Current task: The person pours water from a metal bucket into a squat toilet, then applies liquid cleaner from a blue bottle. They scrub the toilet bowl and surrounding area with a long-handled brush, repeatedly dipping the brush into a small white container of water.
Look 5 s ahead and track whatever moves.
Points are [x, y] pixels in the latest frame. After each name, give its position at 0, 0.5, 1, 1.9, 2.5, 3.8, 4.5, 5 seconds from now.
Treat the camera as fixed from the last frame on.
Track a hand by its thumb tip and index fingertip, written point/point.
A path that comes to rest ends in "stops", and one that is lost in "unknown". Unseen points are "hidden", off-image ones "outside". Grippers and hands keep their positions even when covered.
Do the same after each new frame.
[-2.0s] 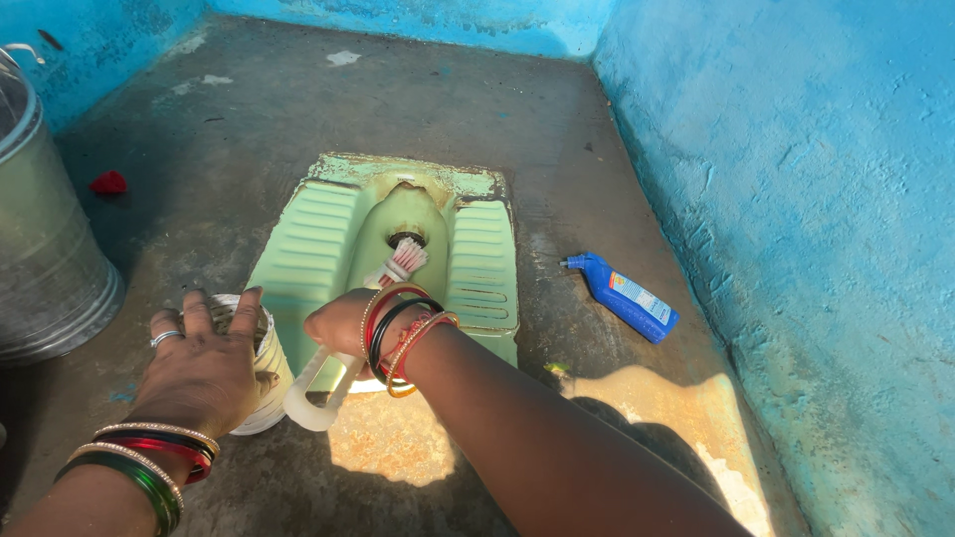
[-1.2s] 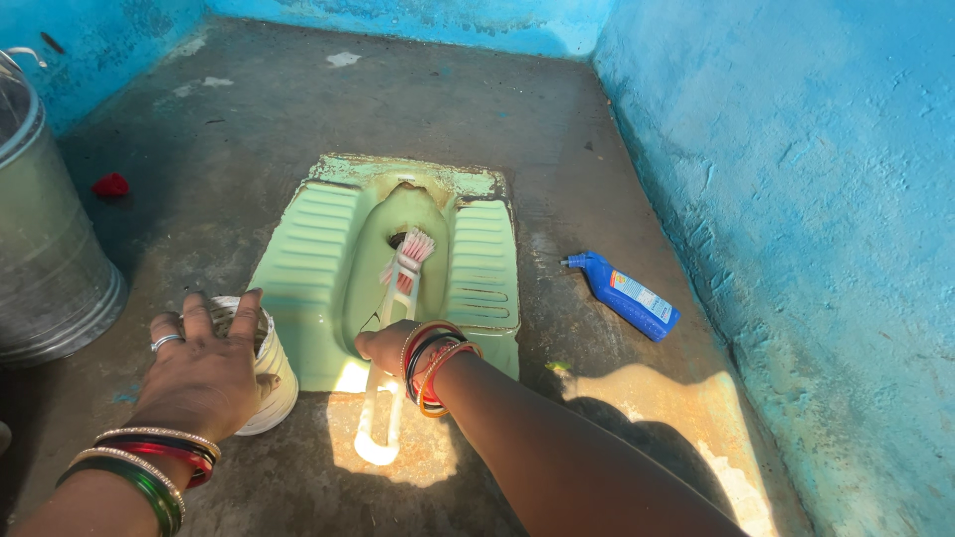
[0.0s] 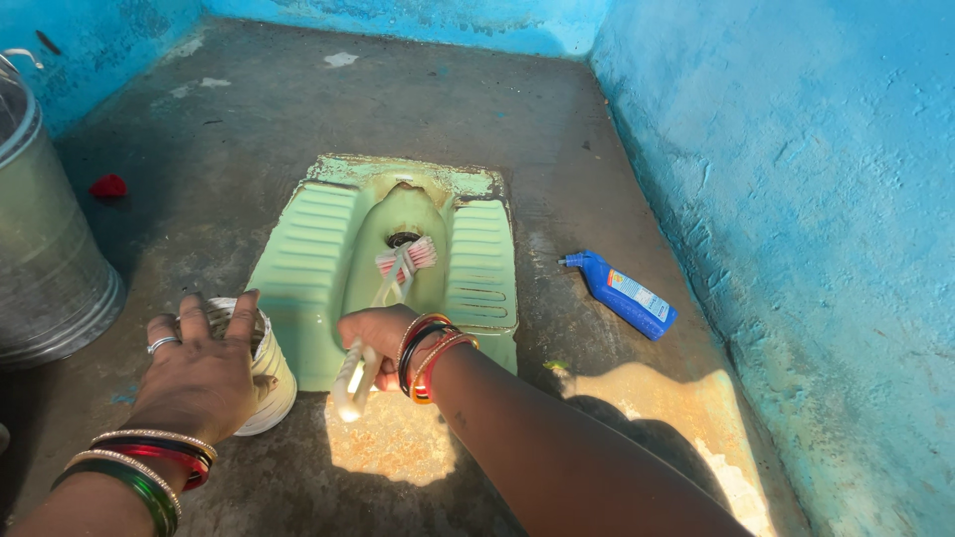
right hand: [341, 333]/[350, 343] [343, 345]/[355, 353] [322, 313]/[332, 336] [347, 308]/[359, 327] [357, 318]/[370, 336] [344, 327]/[352, 346] [339, 311]/[342, 333] [354, 321]/[358, 342]

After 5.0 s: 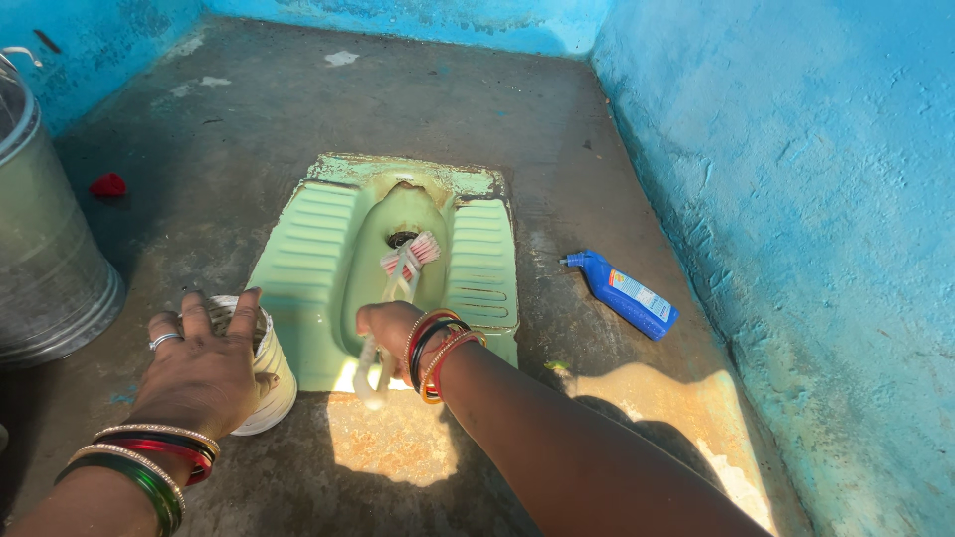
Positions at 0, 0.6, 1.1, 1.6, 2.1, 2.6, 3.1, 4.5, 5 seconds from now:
white toilet brush with red and white bristles: [394, 294] [393, 293] [403, 298] [397, 300] [382, 292] [369, 280] [377, 289] [394, 293] [406, 289]
right hand: [356, 318]/[360, 339] [354, 320]/[354, 343] [360, 328]/[367, 350] [376, 352]/[371, 349] [351, 335]/[351, 341] [319, 306]/[324, 334] [331, 311]/[339, 330] [372, 327]/[378, 336] [399, 335]/[401, 318]

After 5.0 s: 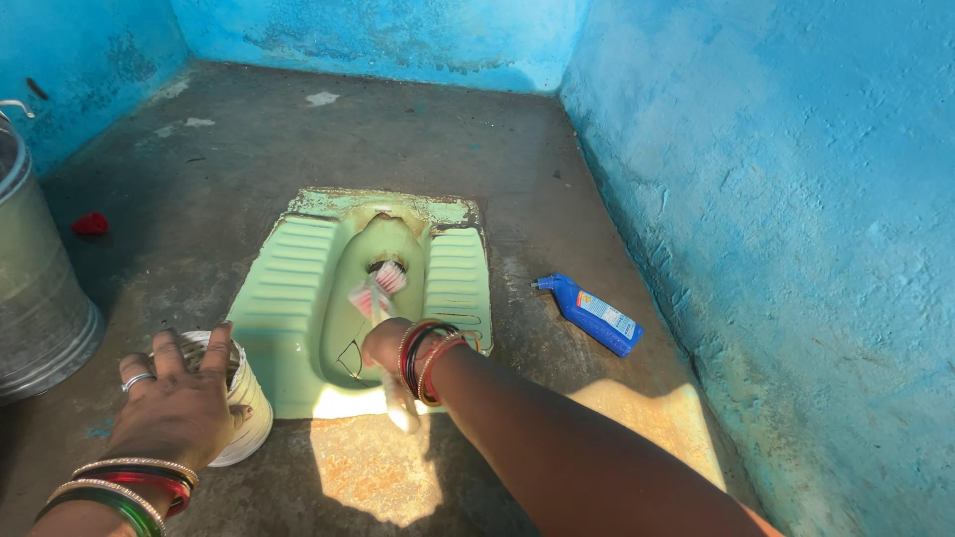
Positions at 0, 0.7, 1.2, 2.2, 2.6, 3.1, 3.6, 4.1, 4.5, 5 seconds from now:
white toilet brush with red and white bristles: [380, 316] [351, 313] [381, 328] [361, 308] [395, 328] [361, 311] [391, 335] [395, 328] [376, 332] [406, 327]
right hand: [374, 360]/[376, 345] [336, 331]/[340, 322] [378, 401]/[374, 389] [330, 365]/[331, 368] [407, 397]/[406, 390] [340, 378]/[348, 381] [399, 409]/[400, 397] [406, 396]/[406, 387] [366, 416]/[368, 407] [419, 395]/[416, 389]

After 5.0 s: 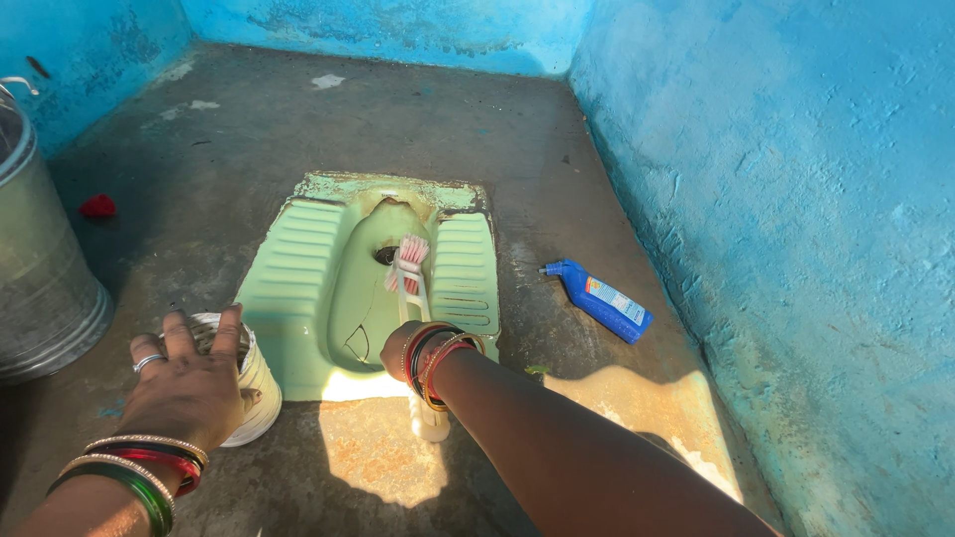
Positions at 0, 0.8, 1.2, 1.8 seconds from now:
white toilet brush with red and white bristles: [413, 312] [415, 314] [376, 307] [395, 326]
right hand: [426, 380]/[423, 373] [431, 376]/[432, 372] [358, 378]/[361, 380] [402, 392]/[405, 389]

